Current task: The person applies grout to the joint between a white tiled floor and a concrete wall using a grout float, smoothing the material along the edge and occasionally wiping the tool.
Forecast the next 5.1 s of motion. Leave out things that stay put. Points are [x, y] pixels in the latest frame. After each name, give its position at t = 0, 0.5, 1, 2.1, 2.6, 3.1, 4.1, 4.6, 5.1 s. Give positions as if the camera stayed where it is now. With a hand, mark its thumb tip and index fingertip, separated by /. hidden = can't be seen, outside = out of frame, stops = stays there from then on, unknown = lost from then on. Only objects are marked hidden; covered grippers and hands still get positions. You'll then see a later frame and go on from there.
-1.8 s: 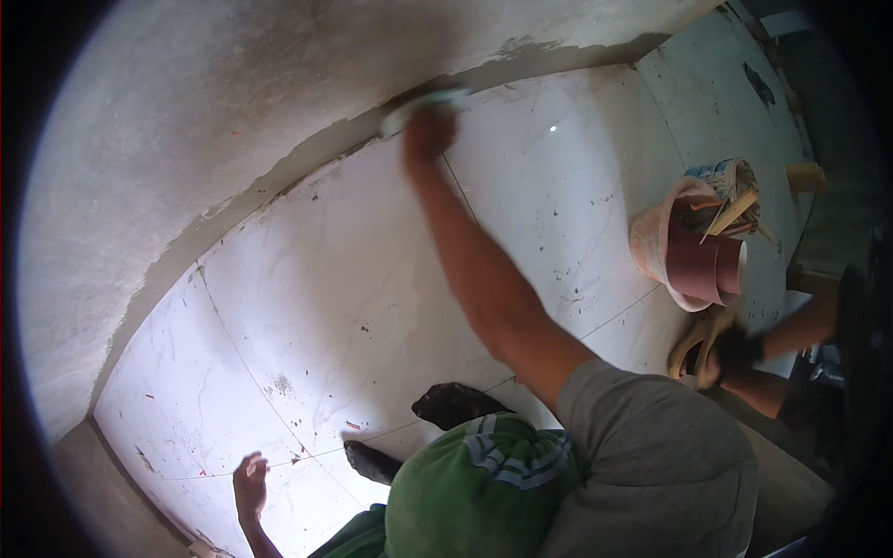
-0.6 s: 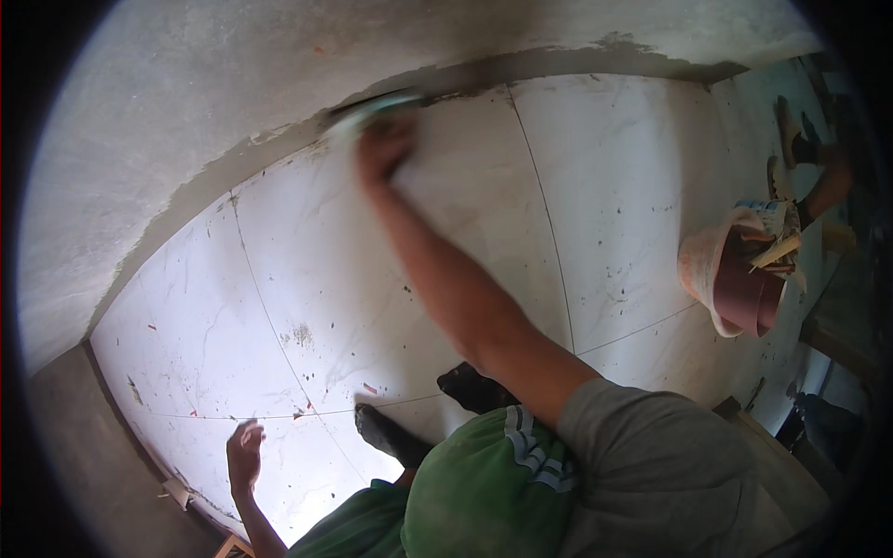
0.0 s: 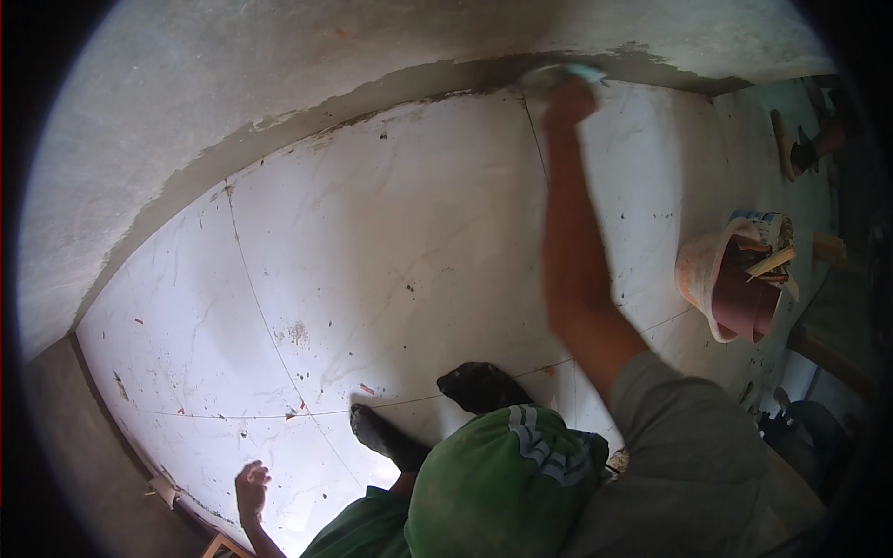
pale green grout float: [561, 75] [566, 85] [291, 169] [435, 121] [507, 80] [383, 120] [388, 104] [335, 300] [503, 239]
left hand: [261, 467]/[260, 459] [256, 444]/[255, 434] [259, 408]/[258, 397] [259, 411]/[257, 397] [302, 483]/[300, 475] [279, 470]/[277, 460] [308, 500]/[307, 491] [284, 413]/[286, 414] [312, 141]/[268, 148]
right hand: [553, 72]/[557, 68] [547, 86]/[544, 82] [318, 155]/[335, 145] [450, 121]/[462, 121] [506, 78]/[508, 75] [372, 128]/[385, 123] [368, 119]/[378, 114] [339, 287]/[341, 286] [516, 217]/[489, 213]

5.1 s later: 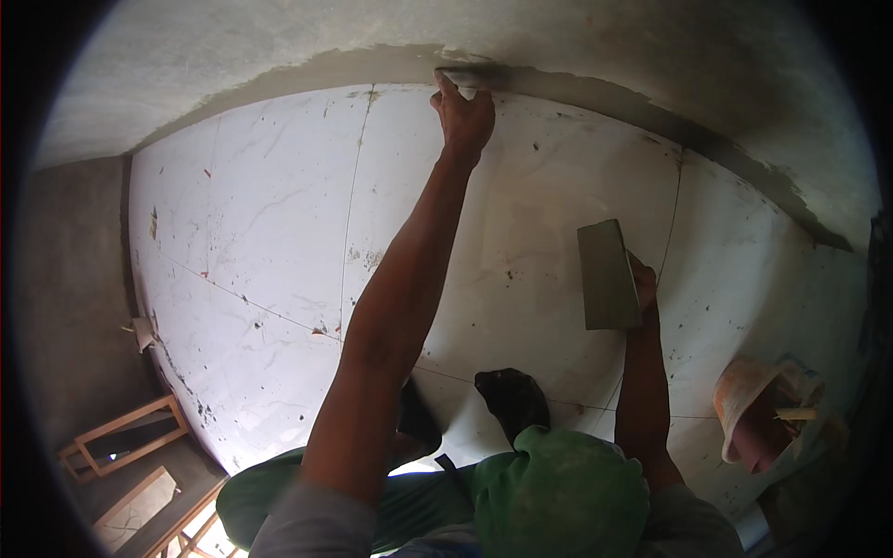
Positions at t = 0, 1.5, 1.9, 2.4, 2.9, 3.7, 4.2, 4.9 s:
pale green grout float: [608, 275] [531, 232] [445, 109] [600, 119] [432, 86] [604, 109] [577, 100] [484, 70]
left hand: [486, 94]/[435, 77] [517, 233]/[531, 214] [428, 107]/[416, 105] [597, 122]/[574, 122] [425, 91]/[424, 103] [575, 108]/[550, 106] [569, 105]/[545, 100] [493, 79]/[474, 79]
right hand: [630, 262]/[608, 245] [619, 257]/[611, 258] [726, 285]/[742, 283] [728, 287]/[744, 284] [714, 278]/[733, 275] [728, 289]/[746, 285] stops

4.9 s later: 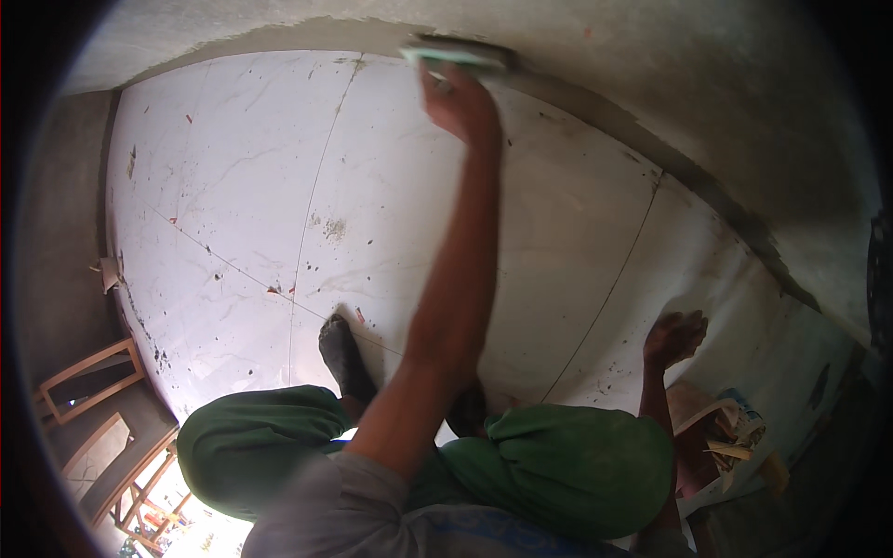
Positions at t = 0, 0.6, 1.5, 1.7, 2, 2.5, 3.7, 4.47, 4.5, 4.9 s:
pale green grout float: [456, 56] [419, 54] [349, 51] [531, 108] [365, 47] [504, 104] [369, 57] [599, 206] [576, 190] [397, 148]
left hand: [463, 66]/[446, 63] [426, 60]/[410, 59] [344, 53]/[346, 50] [486, 93]/[463, 86] [353, 52]/[352, 47] [499, 96]/[479, 90] [354, 56]/[343, 54] [601, 203]/[617, 181] [573, 181]/[594, 160] [381, 119]/[409, 92]

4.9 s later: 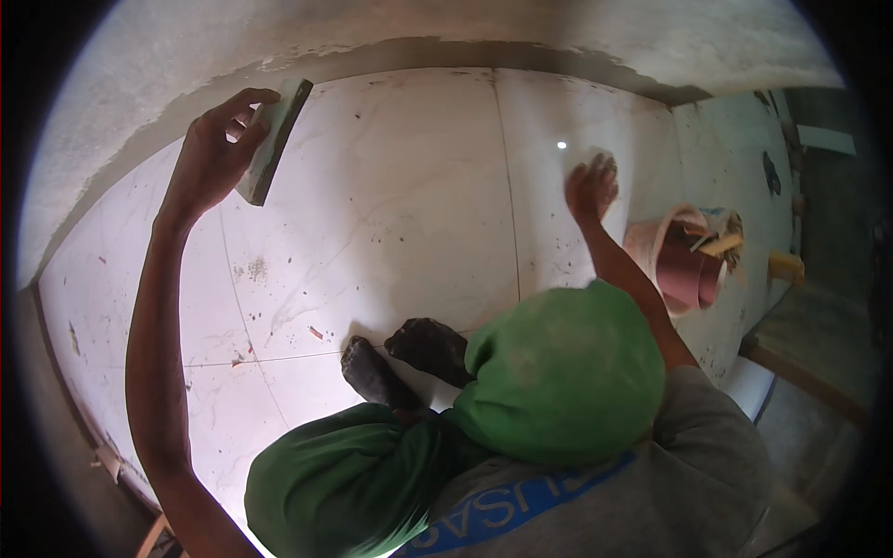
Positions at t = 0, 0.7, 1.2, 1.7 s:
pale green grout float: [276, 141] [428, 21] outside [446, 95]
left hand: [257, 124]/[270, 99] outside outside [447, 81]/[446, 86]
right hand: [573, 166]/[594, 153] [469, 369]/[461, 348] [531, 302]/[534, 271] [606, 223]/[635, 205]

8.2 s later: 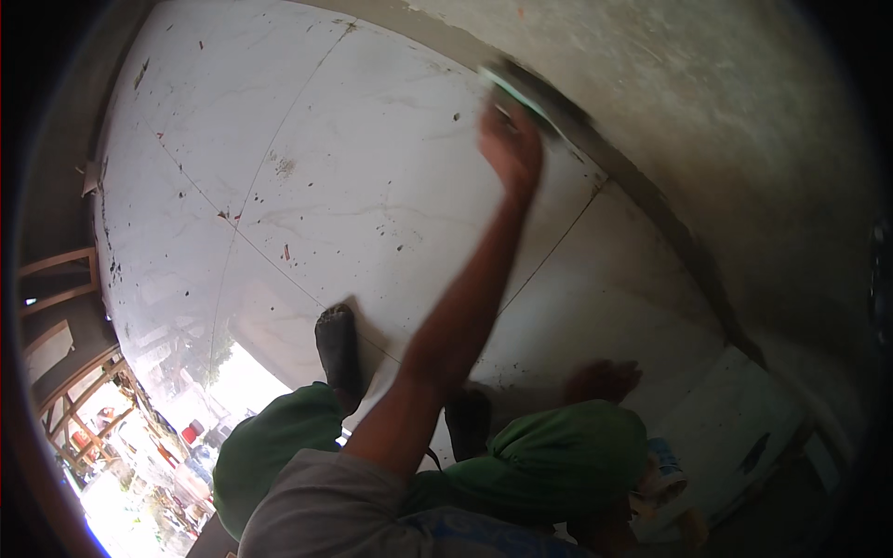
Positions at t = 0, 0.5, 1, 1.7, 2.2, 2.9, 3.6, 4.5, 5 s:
pale green grout float: [520, 102] [640, 221] [626, 220] [563, 286] [629, 290] [612, 183] [695, 273] [699, 295] [629, 353]
left hand: [513, 104]/[499, 90] [627, 208]/[615, 199] [620, 217]/[606, 193] [550, 290]/[567, 276] [555, 320]/[558, 298] [553, 285]/[561, 251] [520, 244]/[527, 207] unknown

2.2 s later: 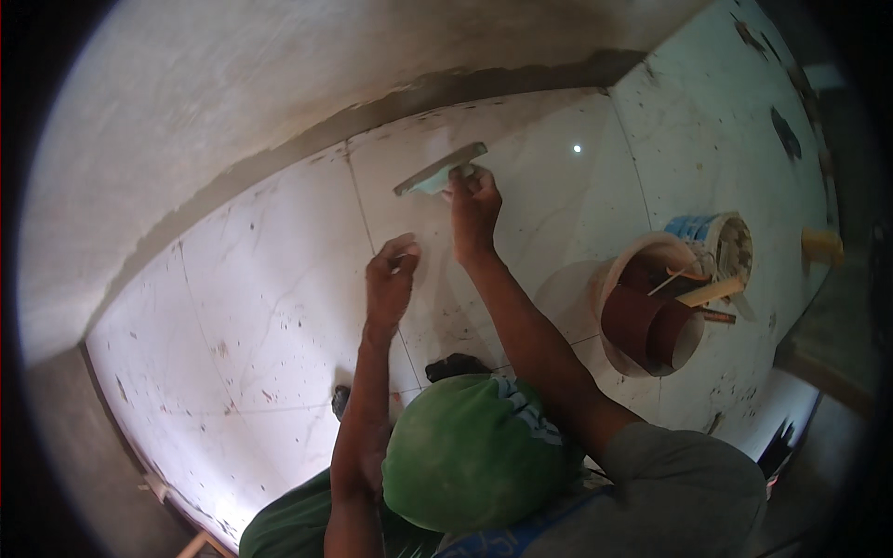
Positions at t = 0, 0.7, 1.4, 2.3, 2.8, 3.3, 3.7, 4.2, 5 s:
pale green grout float: [441, 170] [359, 138] [496, 94] [538, 100] [534, 202] [580, 123] [572, 100] [555, 109] [530, 89]
left hand: [418, 253]/[414, 238] [406, 235]/[382, 212] [358, 240]/[334, 217] unknown
right hand: [451, 173]/[456, 169] [368, 133]/[382, 134] [499, 96]/[522, 95] [543, 101]/[552, 100] [547, 203]/[550, 186] [595, 130]/[608, 124] [582, 110]/[588, 102] [575, 116]/[585, 105] [551, 91]/[568, 82]

